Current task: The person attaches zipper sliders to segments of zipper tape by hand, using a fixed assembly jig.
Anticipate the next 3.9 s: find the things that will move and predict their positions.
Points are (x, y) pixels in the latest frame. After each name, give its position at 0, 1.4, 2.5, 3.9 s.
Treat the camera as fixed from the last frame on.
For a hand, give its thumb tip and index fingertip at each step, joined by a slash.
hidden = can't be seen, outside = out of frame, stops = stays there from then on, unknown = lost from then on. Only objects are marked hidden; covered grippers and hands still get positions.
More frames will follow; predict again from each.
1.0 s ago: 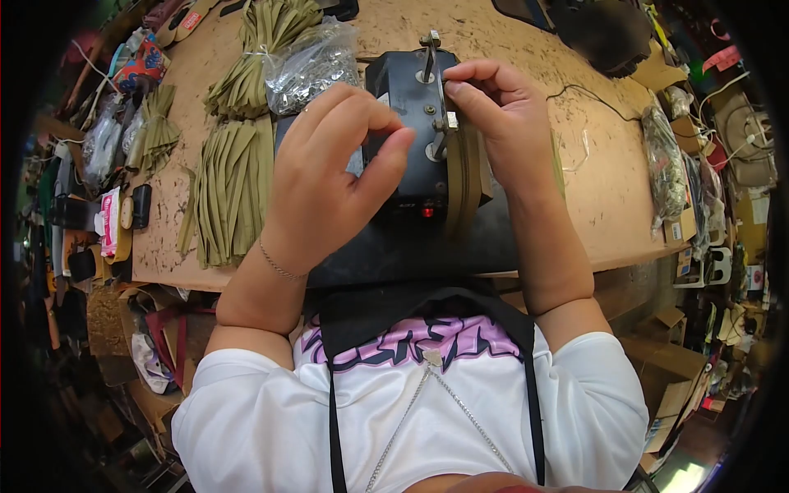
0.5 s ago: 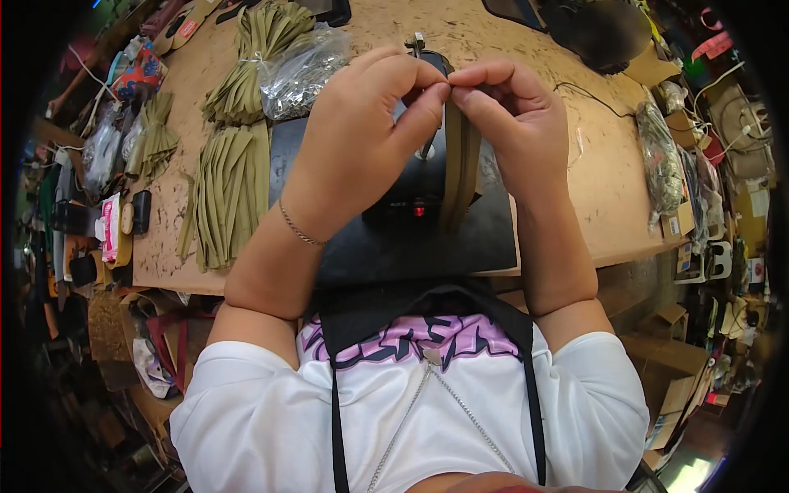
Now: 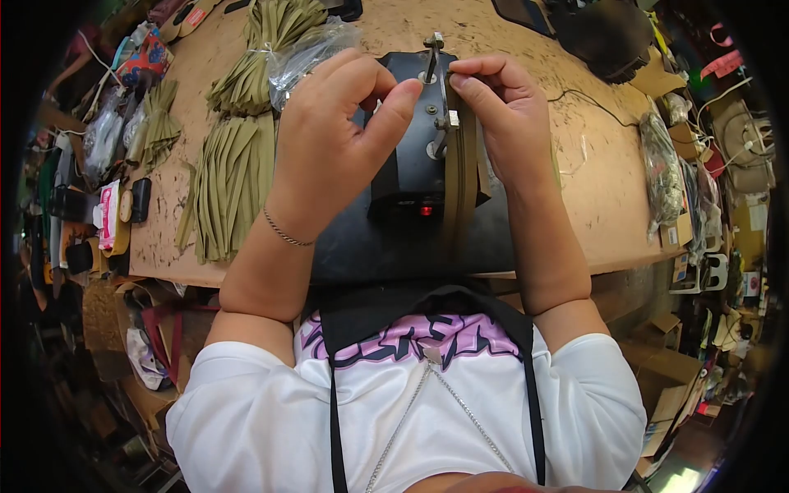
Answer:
olive green zipper tape segment: (460, 166) (560, 197) stops
olive green zipper tape segment: hidden hidden (314, 176) (450, 259)
left hand: (412, 92)/(386, 102) (308, 134)/(292, 125) (294, 163)/(298, 161) (455, 232)/(452, 224)
right hand: (460, 79)/(454, 67) (558, 182)/(559, 177) (544, 267)/(521, 240) (468, 234)/(474, 231)

